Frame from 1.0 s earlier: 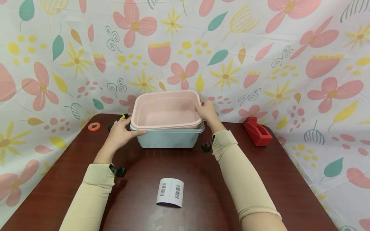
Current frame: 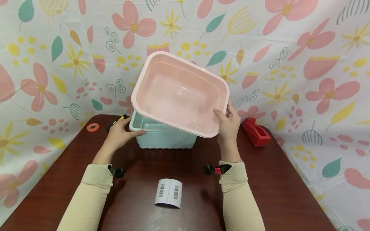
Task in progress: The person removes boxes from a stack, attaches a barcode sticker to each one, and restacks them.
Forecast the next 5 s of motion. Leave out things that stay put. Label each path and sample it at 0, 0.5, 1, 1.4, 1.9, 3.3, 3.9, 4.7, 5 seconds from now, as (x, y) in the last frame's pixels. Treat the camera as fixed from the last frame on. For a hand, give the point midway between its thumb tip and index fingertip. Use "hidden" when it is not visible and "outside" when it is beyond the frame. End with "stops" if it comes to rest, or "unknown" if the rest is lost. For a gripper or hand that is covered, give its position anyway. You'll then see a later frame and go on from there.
pink plastic tub: (180, 95) (204, 99) (232, 110) (234, 120) (229, 127) (226, 129) stops
light blue plastic tub: (164, 133) (165, 127) (160, 124) stops
left hand: (145, 122) (141, 123) (136, 122) (135, 122) (135, 122) (133, 121) (136, 118) (176, 191) (174, 188)
right hand: (228, 101) (248, 104) (269, 114) (270, 122) (264, 126) (264, 126) (265, 118) (187, 150) (183, 164)

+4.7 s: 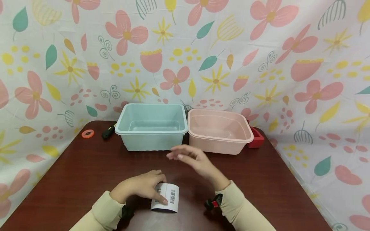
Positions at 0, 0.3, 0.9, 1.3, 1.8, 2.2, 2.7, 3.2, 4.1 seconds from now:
white sticker backing sheet: (166, 197) (164, 198) (175, 173) (180, 172) (181, 172) (180, 173) (181, 170) (184, 164) (188, 168)
white barcode sticker: (159, 194) (156, 199) (169, 178) (174, 176) (175, 177) (174, 177) (174, 173) (177, 163) (164, 151)
white barcode sticker: (173, 197) (171, 198) (180, 170) (185, 169) (186, 170) (186, 170) (186, 169) (189, 165) (196, 167)
left hand: (172, 195) (169, 192) (176, 169) (180, 165) (181, 165) (179, 166) (178, 165) (174, 161) (160, 151)
right hand: (182, 153) (178, 167) (180, 165) (184, 163) (184, 163) (183, 164) (185, 162) (190, 159) (198, 159)

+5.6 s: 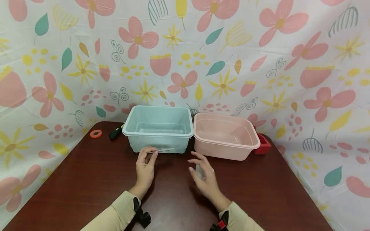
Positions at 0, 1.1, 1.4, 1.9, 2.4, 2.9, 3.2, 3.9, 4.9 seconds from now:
white barcode sticker: (165, 150) (162, 148) (161, 146) (161, 144) stops
left hand: (163, 152) (160, 145) (160, 142) (160, 140) (158, 140) (157, 141) (157, 141) (159, 143) (194, 164)
right hand: (196, 164) (177, 146) (175, 144) (174, 143) (175, 143) (176, 143) (176, 143) (178, 145) (195, 168)

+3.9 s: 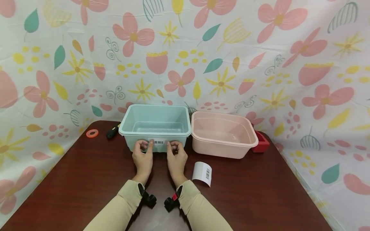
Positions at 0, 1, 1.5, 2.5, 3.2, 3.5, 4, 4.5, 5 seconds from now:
left hand: (156, 142) (192, 163) (204, 164) (205, 168) (203, 165) (204, 166) (205, 167) stops
right hand: (175, 144) (193, 167) (215, 159) (208, 164) (205, 166) stops

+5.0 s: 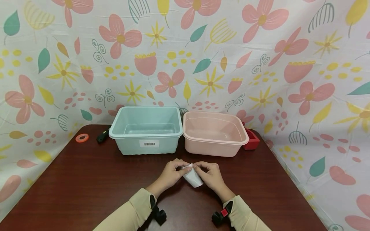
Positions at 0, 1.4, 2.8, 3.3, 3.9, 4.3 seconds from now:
white sticker backing sheet: (193, 176) (185, 182) (192, 170) (188, 167) (181, 167) (180, 167)
white barcode sticker: hidden hidden (202, 161) (210, 160) (207, 160) (206, 157)
left hand: (198, 168) (196, 168) (193, 164) (188, 161) (180, 155) (177, 154)
right hand: (200, 166) (197, 169) (215, 158) (224, 156) (221, 155) (222, 156)

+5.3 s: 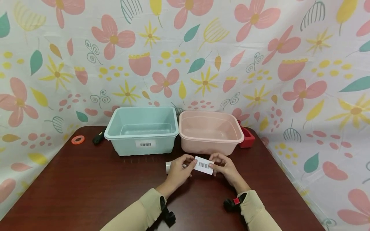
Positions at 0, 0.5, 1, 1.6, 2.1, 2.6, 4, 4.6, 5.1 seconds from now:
white barcode sticker: (204, 166) (209, 156) (210, 152) (210, 151) (211, 149) (211, 148) (208, 148) stops
left hand: (202, 160) (208, 154) (209, 150) (209, 148) (210, 148) (210, 146) (210, 147) (209, 149) (190, 136)
right hand: (216, 163) (223, 155) (224, 150) (225, 148) (226, 148) (226, 147) (217, 147) (215, 147) (213, 146)

